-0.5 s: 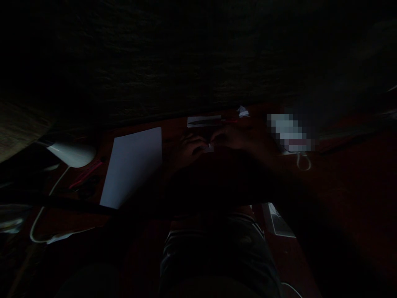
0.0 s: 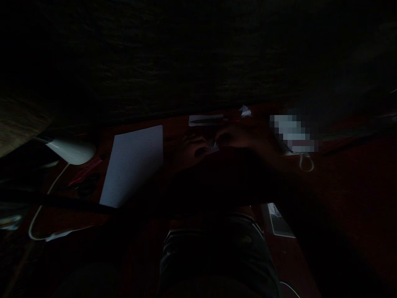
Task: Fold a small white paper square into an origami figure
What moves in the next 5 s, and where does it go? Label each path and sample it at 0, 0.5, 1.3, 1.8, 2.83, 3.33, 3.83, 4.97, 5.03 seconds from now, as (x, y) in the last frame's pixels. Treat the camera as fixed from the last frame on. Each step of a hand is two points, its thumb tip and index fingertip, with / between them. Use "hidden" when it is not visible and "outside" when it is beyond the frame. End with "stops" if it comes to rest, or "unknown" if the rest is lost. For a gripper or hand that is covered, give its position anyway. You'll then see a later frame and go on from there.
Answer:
left hand: (206, 151)/(209, 151) (207, 155)/(212, 155) (209, 158)/(217, 155) stops

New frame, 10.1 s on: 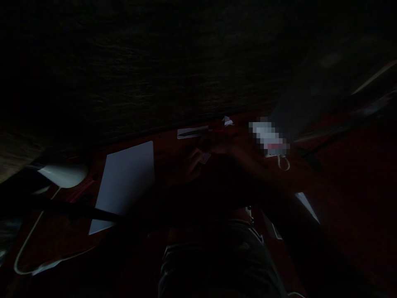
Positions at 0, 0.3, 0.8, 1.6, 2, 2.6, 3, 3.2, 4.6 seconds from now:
small white folded paper square: (204, 157) (204, 157) (205, 157) (204, 156) (205, 157) (191, 148) (189, 148) (189, 149) (197, 156)
left hand: (199, 168)/(205, 162) (199, 167)/(204, 162) (200, 167)/(205, 161) (198, 168)/(204, 164) (198, 167)/(204, 164) (192, 152)/(187, 148) (190, 149)/(185, 150) (190, 149)/(186, 153) (191, 159)/(197, 159)

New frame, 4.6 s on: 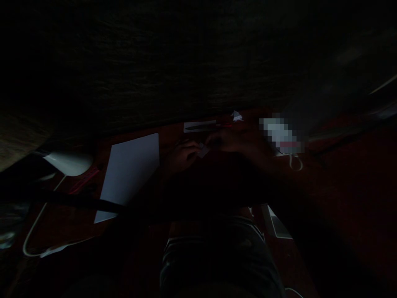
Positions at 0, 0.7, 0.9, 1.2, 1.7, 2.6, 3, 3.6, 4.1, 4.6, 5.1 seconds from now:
right hand: (209, 149)/(203, 148) (211, 150)/(206, 150) (210, 151)/(207, 152) stops

